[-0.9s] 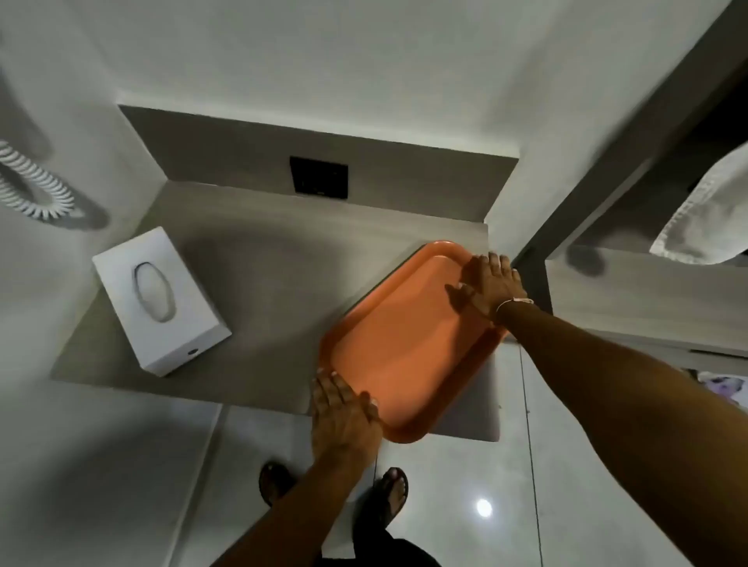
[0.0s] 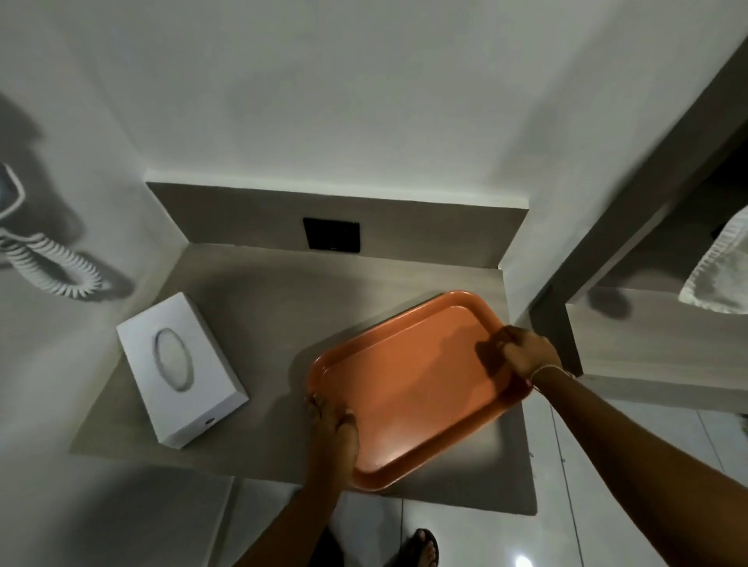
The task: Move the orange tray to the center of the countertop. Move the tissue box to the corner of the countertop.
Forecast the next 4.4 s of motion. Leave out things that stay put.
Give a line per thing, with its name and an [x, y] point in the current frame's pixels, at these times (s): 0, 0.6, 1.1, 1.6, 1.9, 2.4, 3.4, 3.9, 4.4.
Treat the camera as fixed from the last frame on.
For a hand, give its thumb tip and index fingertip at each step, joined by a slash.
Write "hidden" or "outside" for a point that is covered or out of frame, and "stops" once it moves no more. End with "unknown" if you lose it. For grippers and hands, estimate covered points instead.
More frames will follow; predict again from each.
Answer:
orange tray: [417, 387] [390, 320] [388, 318] [384, 312] [384, 301] stops
white tissue box: [178, 365] [178, 365] [178, 365] [178, 365] [178, 365] [178, 365] [180, 362] [183, 290] [178, 279]
left hand: [346, 413]/[325, 394] [311, 288]/[310, 293] [317, 284]/[310, 279] [335, 381]/[319, 341] [337, 367]/[320, 328] [269, 345]/[251, 312] [159, 384]/[136, 368] [150, 289]/[143, 280] [156, 304]/[139, 287]
right hand: [492, 339]/[493, 346] [469, 324]/[464, 322] [468, 323]/[465, 317] [402, 382]/[423, 348] [403, 370]/[422, 337] [346, 353]/[363, 317] [199, 359]/[208, 321] [187, 303]/[217, 273] [184, 300]/[208, 272]

